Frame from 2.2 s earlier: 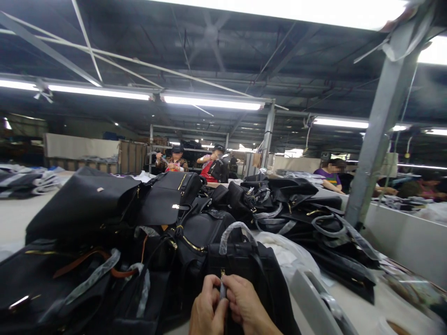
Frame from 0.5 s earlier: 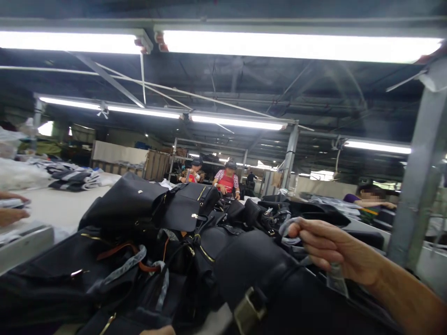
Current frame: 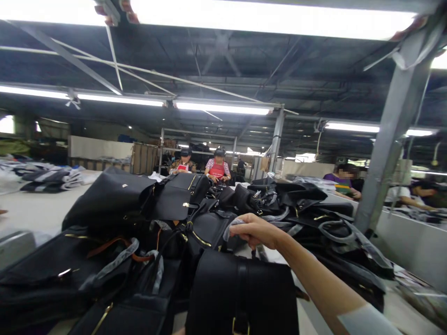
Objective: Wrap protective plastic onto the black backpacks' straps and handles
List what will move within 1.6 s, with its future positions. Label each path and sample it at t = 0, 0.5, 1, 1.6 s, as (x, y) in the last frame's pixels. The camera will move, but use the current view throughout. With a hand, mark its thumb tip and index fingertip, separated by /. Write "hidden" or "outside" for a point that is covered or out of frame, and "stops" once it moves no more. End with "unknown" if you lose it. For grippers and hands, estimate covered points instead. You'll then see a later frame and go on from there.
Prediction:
black backpack with gold buckle and plastic-wrapped handle: (241, 302) (247, 285) (248, 266) (251, 272)
right hand: (255, 231)/(259, 237) (261, 217)/(265, 222) (304, 260)/(297, 261) (306, 287)/(300, 303)

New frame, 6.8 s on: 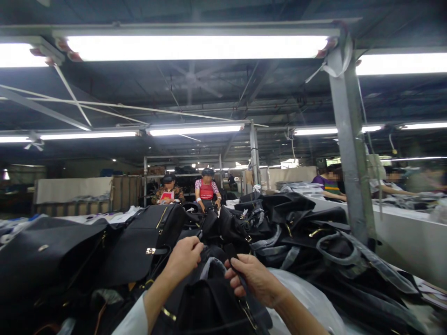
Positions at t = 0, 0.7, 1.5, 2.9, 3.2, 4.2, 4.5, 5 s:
black backpack with gold buckle and plastic-wrapped handle: (217, 307) (217, 310) outside outside outside outside outside outside
left hand: (229, 250)/(230, 262) (236, 269)/(231, 268) (252, 304)/(248, 298) (242, 259)/(242, 273) (250, 294)/(264, 279) unknown
right hand: (252, 257)/(253, 266) (244, 270)/(247, 279) (255, 312)/(258, 322) (240, 293)/(246, 287) (259, 307)/(258, 309) (220, 329)/(226, 324) (226, 320)/(228, 309) (211, 319)/(211, 310)

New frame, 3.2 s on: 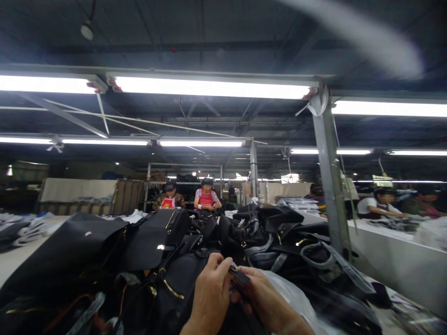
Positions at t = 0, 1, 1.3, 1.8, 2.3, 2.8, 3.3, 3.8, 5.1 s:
black backpack with gold buckle and plastic-wrapped handle: (237, 316) outside outside outside outside outside outside outside (225, 331)
right hand: (255, 274)/(254, 278) (231, 282)/(233, 286) (234, 279)/(234, 278) (224, 279)/(222, 279) (230, 298)/(231, 303) (234, 311)/(231, 301) (236, 311)/(233, 304) (227, 302)/(235, 306) (243, 313)/(236, 310)

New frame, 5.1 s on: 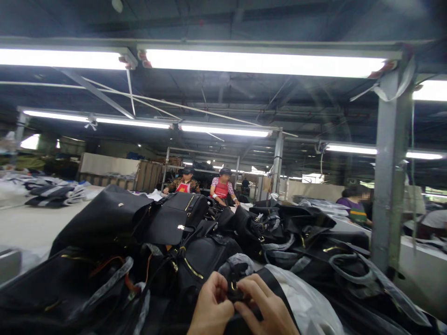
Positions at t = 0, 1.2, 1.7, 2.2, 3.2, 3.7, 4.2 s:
black backpack with gold buckle and plastic-wrapped handle: (248, 315) (245, 310) (249, 314) (256, 313) outside outside outside
left hand: (253, 308)/(249, 294) (258, 323)/(267, 326) unknown
right hand: (267, 302)/(260, 298) (266, 267)/(264, 277) (277, 273)/(272, 288) (259, 277)/(264, 281) (249, 282)/(245, 306) (248, 277)/(244, 273) (257, 278)/(247, 255)

